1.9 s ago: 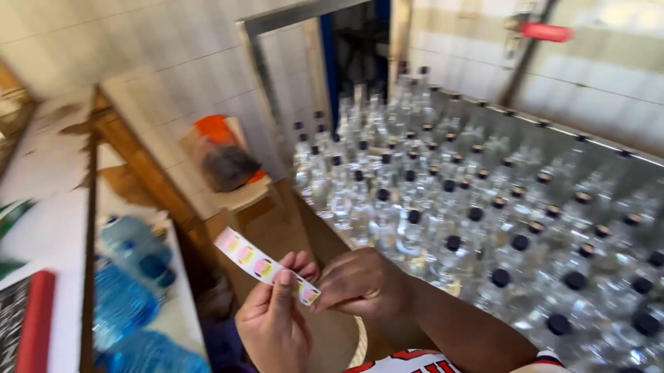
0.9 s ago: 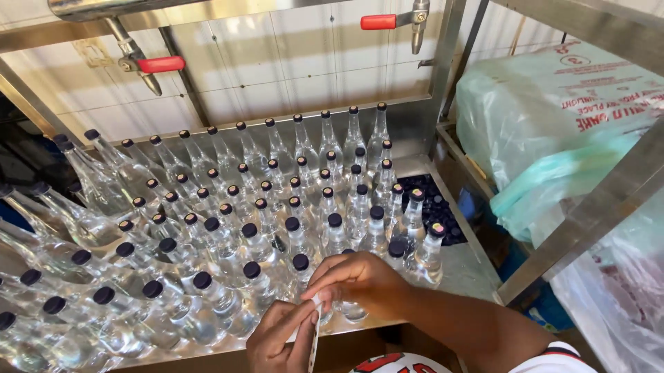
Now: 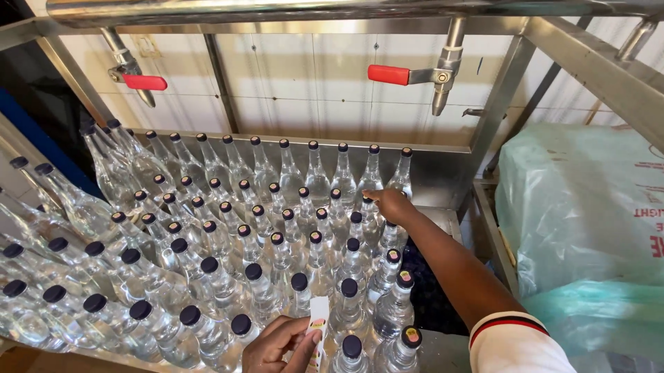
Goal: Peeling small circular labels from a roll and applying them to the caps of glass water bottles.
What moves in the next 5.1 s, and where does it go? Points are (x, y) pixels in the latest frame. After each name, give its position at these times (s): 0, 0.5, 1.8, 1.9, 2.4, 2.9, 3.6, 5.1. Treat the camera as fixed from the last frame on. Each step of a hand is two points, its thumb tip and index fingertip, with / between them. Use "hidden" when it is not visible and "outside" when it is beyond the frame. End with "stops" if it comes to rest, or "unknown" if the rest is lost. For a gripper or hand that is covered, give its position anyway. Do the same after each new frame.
white strip of round labels: (317, 326) (319, 329) (303, 317) (304, 315) (308, 297) (313, 288) (309, 301) (312, 300)
round pink and yellow sticker: hidden (321, 317) hidden hidden (310, 276) (340, 212) (355, 218) (354, 217)
round pink and yellow sticker: hidden hidden hidden hidden hidden hidden (309, 289) (352, 243)
left hand: (317, 331)/(320, 316) (320, 332)/(319, 315) (304, 301)/(307, 292) (302, 302)/(306, 292) (304, 297)/(307, 278) (301, 301)/(308, 280) (306, 301)/(309, 285) (310, 300)/(313, 288)
right hand: (385, 206)/(363, 192) (390, 213)/(364, 193) (306, 296)/(295, 288) (311, 292)/(298, 288) (318, 303)/(298, 272) (346, 208)/(340, 213) (379, 225)/(348, 217) (372, 246)/(347, 240)

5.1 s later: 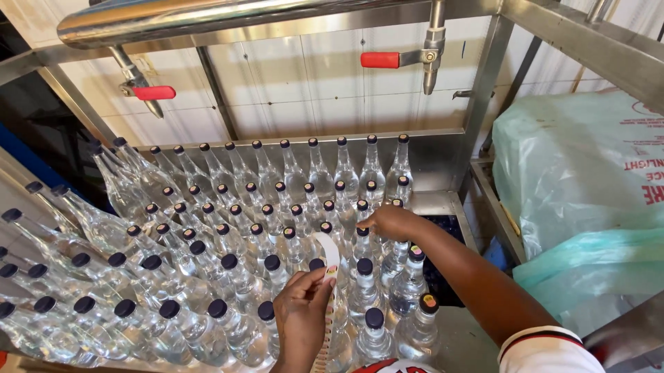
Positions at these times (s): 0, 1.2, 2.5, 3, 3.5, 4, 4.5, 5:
white strip of round labels: (331, 282) (327, 322) (308, 317) (316, 328) (277, 336) (293, 323) (293, 323) (285, 326)
round pink and yellow sticker: (332, 270) (328, 319) (377, 303) (374, 306) stops
round pink and yellow sticker: hidden hidden (309, 312) (323, 317) (352, 282) (374, 256) (374, 255) (364, 259)
left hand: (329, 281)/(330, 270) (326, 323)/(330, 307) (307, 326)/(307, 309) (322, 326)/(325, 317) (284, 332)/(291, 330) (291, 320)/(292, 318) (292, 320)/(294, 316) (283, 324)/(294, 316)
right hand: (381, 229)/(357, 227) (319, 338)/(317, 299) (380, 329)/(367, 306) (310, 337)/(319, 302) (282, 331)/(278, 319) (399, 296)/(371, 252) (400, 303)/(367, 254) (382, 305)/(363, 252)

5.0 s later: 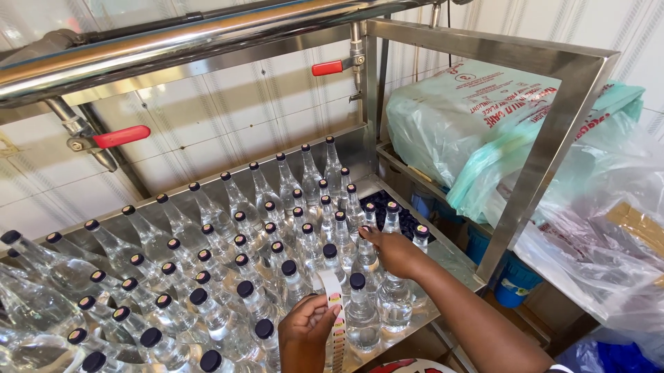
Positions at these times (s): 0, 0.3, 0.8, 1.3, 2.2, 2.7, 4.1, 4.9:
white strip of round labels: (337, 310) (333, 308) (333, 321) (319, 320) (319, 322) (325, 330) (304, 330) (312, 346)
round pink and yellow sticker: hidden (327, 283) (328, 264) (329, 248) stops
round pink and yellow sticker: hidden hidden hidden hidden (314, 302) (328, 314) (359, 279) (359, 281)
left hand: (336, 308)/(339, 299) (330, 296)/(325, 292) (330, 306)/(332, 306) (313, 309)/(312, 303) (314, 315)/(314, 311) (323, 325)/(327, 312) (301, 329)/(307, 319) (315, 343)/(315, 340)
right hand: (395, 257)/(359, 228) (364, 251)/(357, 238) (332, 303)/(319, 301) (341, 255)/(325, 243) (321, 307)/(312, 278) (330, 304)/(318, 304) (360, 295)/(357, 275) (310, 358)/(302, 330)

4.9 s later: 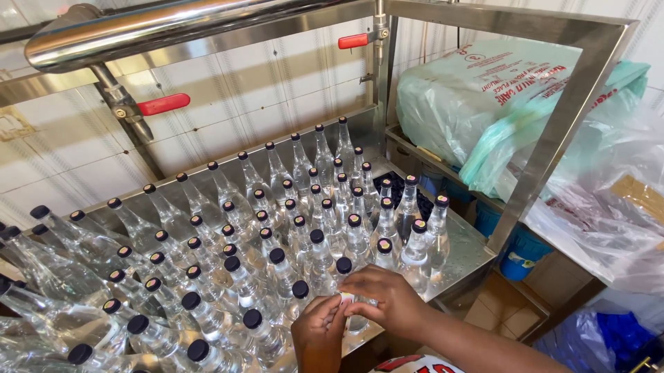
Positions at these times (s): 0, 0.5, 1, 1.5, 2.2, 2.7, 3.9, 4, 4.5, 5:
white strip of round labels: (345, 304) (333, 305) (325, 323) (325, 303) (320, 290) (319, 310) (336, 320) (345, 323) (310, 331) (279, 353)
round pink and yellow sticker: (348, 297) (347, 284) (344, 265) stops
round pink and yellow sticker: hidden hidden hidden (324, 291) (319, 237) (309, 240) (315, 238) stops
round pink and yellow sticker: hidden hidden hidden hidden hidden (313, 297) (319, 299) (333, 302) (312, 323) (300, 290)
left hand: (347, 302)/(346, 300) (334, 316)/(337, 324) (323, 314)/(326, 308) (324, 300)/(332, 298) (323, 296)/(318, 282) (318, 306)/(310, 299) (326, 311)/(325, 310) (330, 314)/(329, 313) (310, 339)/(313, 334) (281, 350)/(284, 348)
right hand: (346, 313)/(337, 288) (353, 282)/(345, 286) (347, 278)/(340, 260) (355, 274)/(344, 252) (327, 231)/(323, 236) (330, 239)/(305, 239) (340, 302)/(321, 290) (342, 317)/(321, 298) (315, 313)/(306, 328) (305, 304)/(298, 285)

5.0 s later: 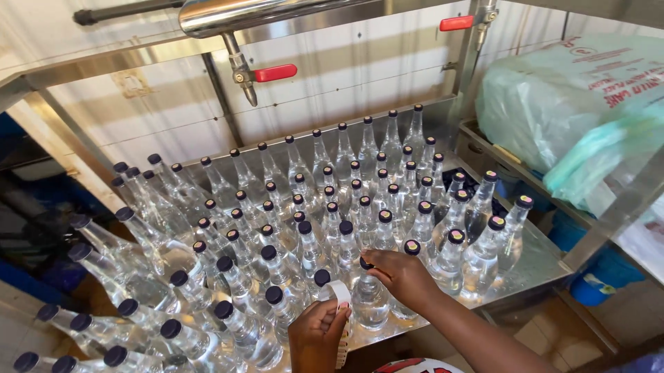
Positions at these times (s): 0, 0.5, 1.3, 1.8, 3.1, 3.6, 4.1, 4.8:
white strip of round labels: (342, 311) (347, 310) (345, 295) (334, 288) (322, 313) (319, 331) (310, 323) (305, 341)
round pink and yellow sticker: hidden (342, 292) (338, 253) (343, 231) stops
round pink and yellow sticker: hidden hidden hidden hidden (312, 289) (317, 306) (320, 277) (325, 273)
left hand: (345, 308)/(347, 308) (344, 293)/(348, 292) (345, 289)/(345, 276) (335, 291)/(333, 280) (315, 294)/(315, 286) (320, 308)/(327, 305) (303, 321)/(309, 307) (300, 327)/(304, 314)
right hand: (368, 274)/(363, 255) (377, 273)/(378, 239) (357, 269)/(338, 255) (346, 233)/(340, 237) (388, 243)/(343, 223) (314, 312)/(310, 300) (328, 275)/(319, 275) (327, 288)/(322, 269)

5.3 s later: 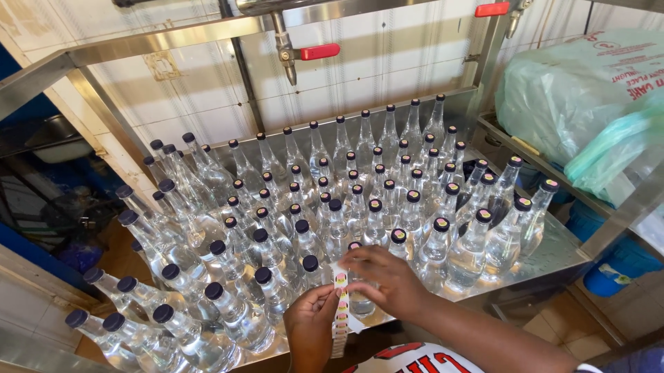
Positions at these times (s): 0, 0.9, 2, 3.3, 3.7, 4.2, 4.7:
white strip of round labels: (340, 305) (333, 294) (344, 296) (282, 321) (282, 310) (287, 304) (273, 309)
round pink and yellow sticker: (340, 278) (340, 204) (336, 199) (337, 204) (337, 204) (337, 204) hidden
round pink and yellow sticker: hidden hidden (333, 280) (317, 261) stops
round pink and yellow sticker: hidden hidden hidden (286, 304) (283, 295) (291, 292) (301, 226)
left hand: (338, 290)/(339, 285) (330, 288)/(330, 286) (323, 283)/(328, 285) (289, 317)/(284, 305) (288, 305)/(291, 307) (295, 299)/(296, 292) (278, 294)/(271, 288)
right hand: (347, 291)/(341, 264) (343, 202)/(341, 204) (345, 219)/(331, 199) (322, 278)/(316, 255) (329, 272)/(330, 249) (289, 300)/(279, 287) (300, 228)/(295, 224)

